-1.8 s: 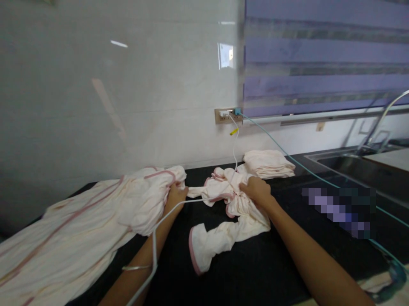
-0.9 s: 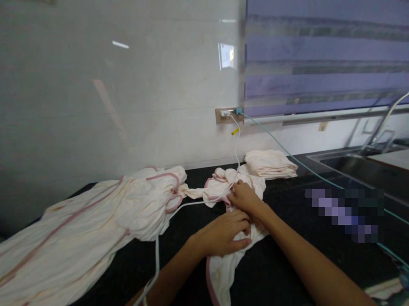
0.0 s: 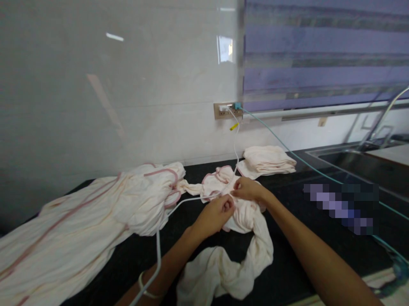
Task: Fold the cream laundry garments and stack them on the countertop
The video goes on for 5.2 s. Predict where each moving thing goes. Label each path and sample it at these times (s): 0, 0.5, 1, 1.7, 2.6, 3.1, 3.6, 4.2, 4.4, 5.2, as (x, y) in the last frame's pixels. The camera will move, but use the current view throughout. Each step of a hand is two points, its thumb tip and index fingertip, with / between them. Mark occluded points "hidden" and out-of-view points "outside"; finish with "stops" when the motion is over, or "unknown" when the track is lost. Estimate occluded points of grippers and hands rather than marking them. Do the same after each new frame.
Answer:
cream baby garment with pink trim: (239, 212) (236, 221) (225, 214) (224, 211) (226, 213) (222, 206) (221, 213) (229, 207) (229, 208) (229, 213)
left hand: (236, 210)/(234, 210) (225, 201)/(227, 183) (194, 192)/(191, 180) (215, 195)/(214, 195) (207, 190)/(205, 188) (197, 184)/(195, 181) (205, 184)/(203, 193) (222, 201)/(216, 206) (220, 200)/(214, 199) (220, 202)/(219, 192)
right hand: (235, 194)/(236, 194) (229, 200)/(225, 199) (232, 196)/(229, 189) (240, 174)/(236, 172) (239, 187)/(240, 188) (249, 171)/(249, 173) (225, 196)/(223, 195) (242, 191)/(243, 191) (243, 192)/(244, 191) (228, 200)/(227, 199)

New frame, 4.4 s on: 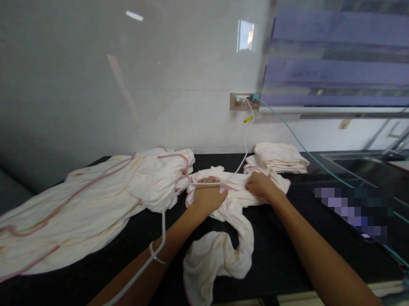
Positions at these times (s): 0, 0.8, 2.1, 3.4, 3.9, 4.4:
cream baby garment with pink trim: (234, 199) (234, 203) (237, 212) (248, 213) (245, 213) (247, 219)
left hand: (226, 190)/(220, 188) (226, 192)/(226, 182) (225, 190)/(224, 188) (251, 233)/(231, 226) (231, 193)/(221, 195) (236, 214)/(239, 198)
right hand: (250, 186)/(250, 185) (234, 191)/(233, 190) (241, 205)/(226, 197) unknown

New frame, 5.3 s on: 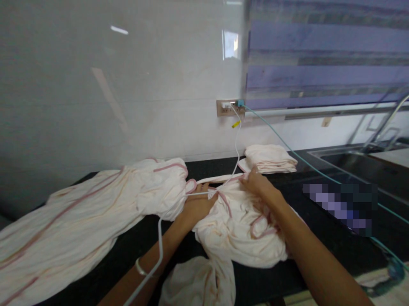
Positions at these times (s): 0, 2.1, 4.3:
left hand: (213, 199)/(217, 193) (209, 188)/(206, 195) (210, 191)/(213, 184)

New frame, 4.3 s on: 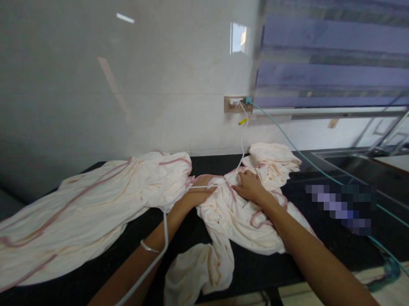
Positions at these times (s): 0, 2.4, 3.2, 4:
cream baby garment with pink trim: (238, 216) (248, 230) (246, 234) (239, 239)
left hand: (215, 186)/(218, 179) (215, 191)/(222, 186) (246, 214)/(235, 200) (215, 209)/(210, 207)
right hand: (234, 186)/(239, 177) outside (258, 214)/(255, 206) (267, 206)/(267, 200)

